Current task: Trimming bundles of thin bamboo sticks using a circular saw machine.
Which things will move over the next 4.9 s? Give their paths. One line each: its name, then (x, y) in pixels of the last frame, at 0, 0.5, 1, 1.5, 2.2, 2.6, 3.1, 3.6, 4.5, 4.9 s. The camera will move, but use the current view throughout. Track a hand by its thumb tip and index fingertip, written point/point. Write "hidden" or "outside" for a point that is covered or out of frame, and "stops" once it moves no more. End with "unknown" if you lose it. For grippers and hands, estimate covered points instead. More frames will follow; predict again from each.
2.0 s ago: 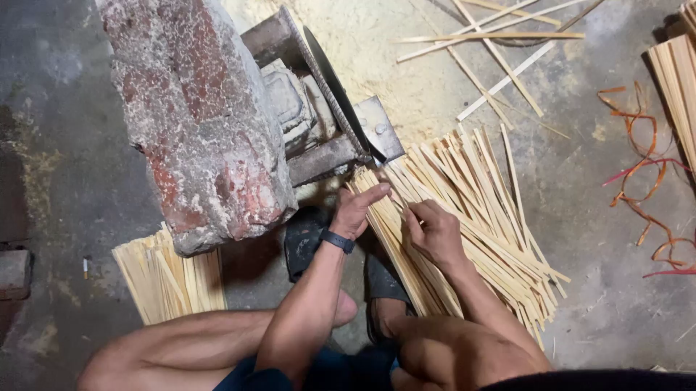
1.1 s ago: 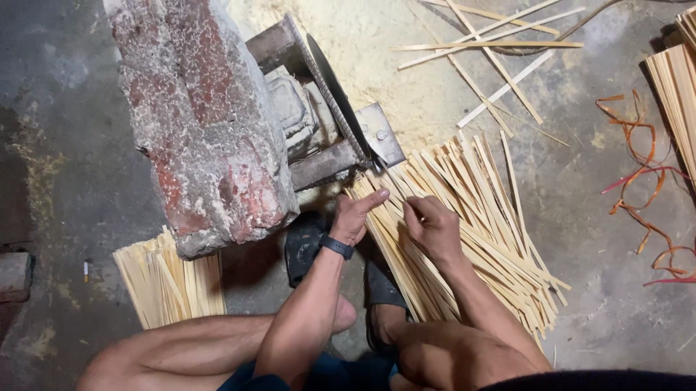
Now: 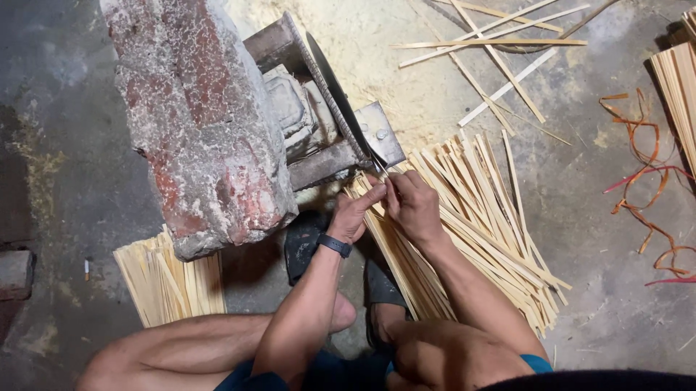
right hand: (388, 180)/(388, 178) (405, 229)/(407, 225) (411, 211)/(411, 208) (403, 190)/(403, 193) (391, 185)/(391, 182) (410, 206)/(409, 205) (406, 199)/(407, 197) (414, 208)/(412, 205) (402, 199)/(401, 194) (409, 208)/(412, 198)

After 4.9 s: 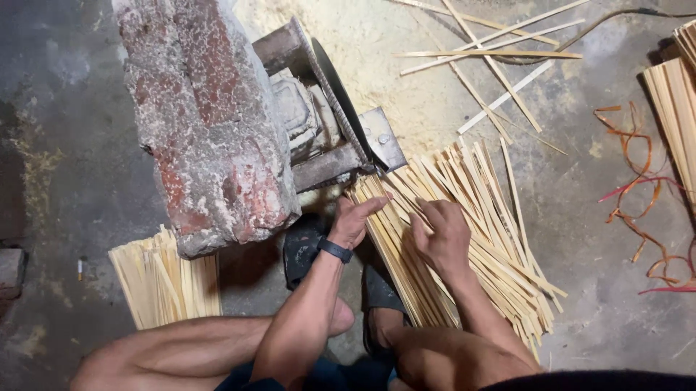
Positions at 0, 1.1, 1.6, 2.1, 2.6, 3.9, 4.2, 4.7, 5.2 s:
right hand: (412, 212)/(414, 202) (407, 222)/(406, 217) (411, 217)/(413, 218) (394, 196)/(397, 200) (396, 200)/(398, 197) (417, 215)/(416, 211) (393, 193)/(397, 193) (407, 223)/(411, 218) (392, 196)/(393, 195)

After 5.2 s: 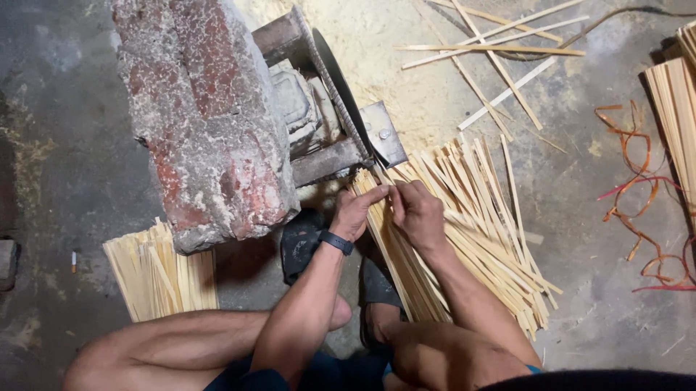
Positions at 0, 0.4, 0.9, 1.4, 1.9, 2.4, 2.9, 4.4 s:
pale flat bamboo stick: (478, 225) (461, 188) (461, 188) (461, 188) (457, 207) hidden hidden hidden
right hand: (392, 189)/(393, 189) (412, 212)/(410, 206) (404, 194)/(403, 187) (444, 209)/(445, 203) (447, 210)/(459, 205) (497, 231)/(499, 228) (398, 215)/(399, 216) (394, 188)/(394, 184)

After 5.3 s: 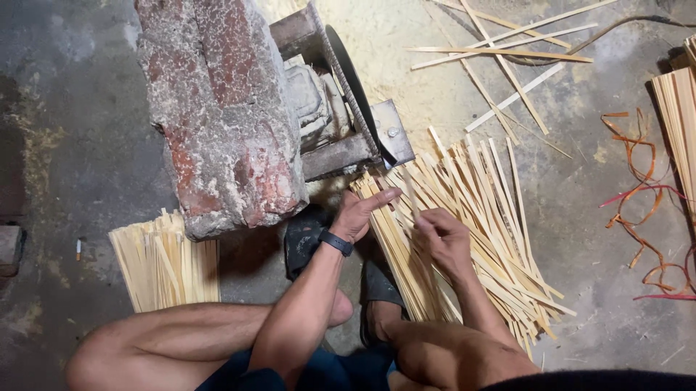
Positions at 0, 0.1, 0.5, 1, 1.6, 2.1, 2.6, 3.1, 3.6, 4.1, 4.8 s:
right hand: (414, 223)/(411, 220) (418, 217)/(415, 213) (394, 178)/(397, 182) (415, 209)/(414, 205) (420, 217)/(428, 203) (414, 216)/(413, 214) (403, 188)/(406, 188) (416, 217)/(426, 208) (399, 184)/(401, 179) (408, 197)/(408, 191) (410, 208)/(409, 203)

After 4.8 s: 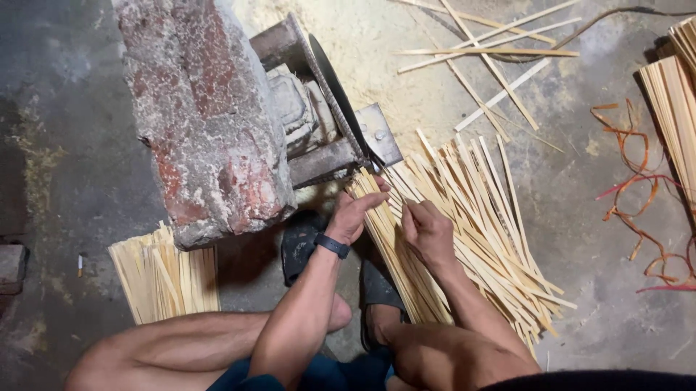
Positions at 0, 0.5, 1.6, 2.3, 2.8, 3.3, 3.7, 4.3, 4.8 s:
bundle of thin bamboo sticks: (399, 250) (399, 248) (402, 245) (402, 256) (401, 264) (404, 259) (403, 261) (404, 258) (406, 251)
left hand: (381, 195)/(381, 182) (384, 198)/(381, 186) (382, 192)/(386, 191) (386, 199)/(385, 193) (395, 210)/(388, 205) (392, 204)/(393, 197) (390, 209)/(389, 198) (392, 200)/(392, 191) (388, 199)/(384, 194)
right hand: (404, 208)/(404, 204) (413, 206)/(411, 200) (399, 194)/(399, 193) (389, 191)/(390, 185) (410, 232)/(412, 221) (421, 235)/(420, 231) (400, 199)/(404, 197) (411, 218)/(411, 212) (417, 214)/(416, 212)

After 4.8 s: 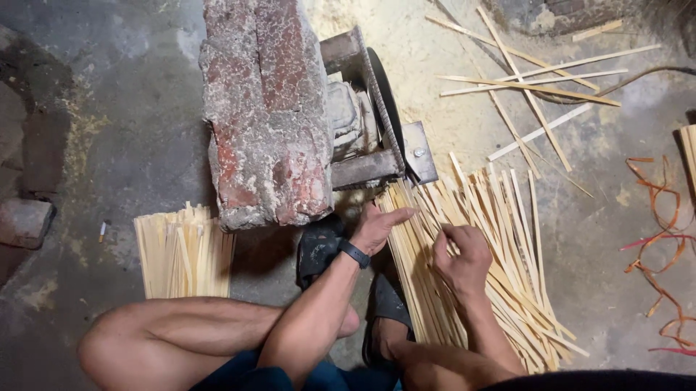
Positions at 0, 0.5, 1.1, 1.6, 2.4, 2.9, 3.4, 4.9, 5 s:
right hand: (438, 230)/(436, 229) (432, 223)/(432, 216) (436, 234)/(440, 222) (421, 204)/(420, 197) (419, 202)/(420, 194) (432, 233)/(431, 229) (429, 216)/(429, 213) (426, 203)/(421, 200) (431, 219)/(426, 215)

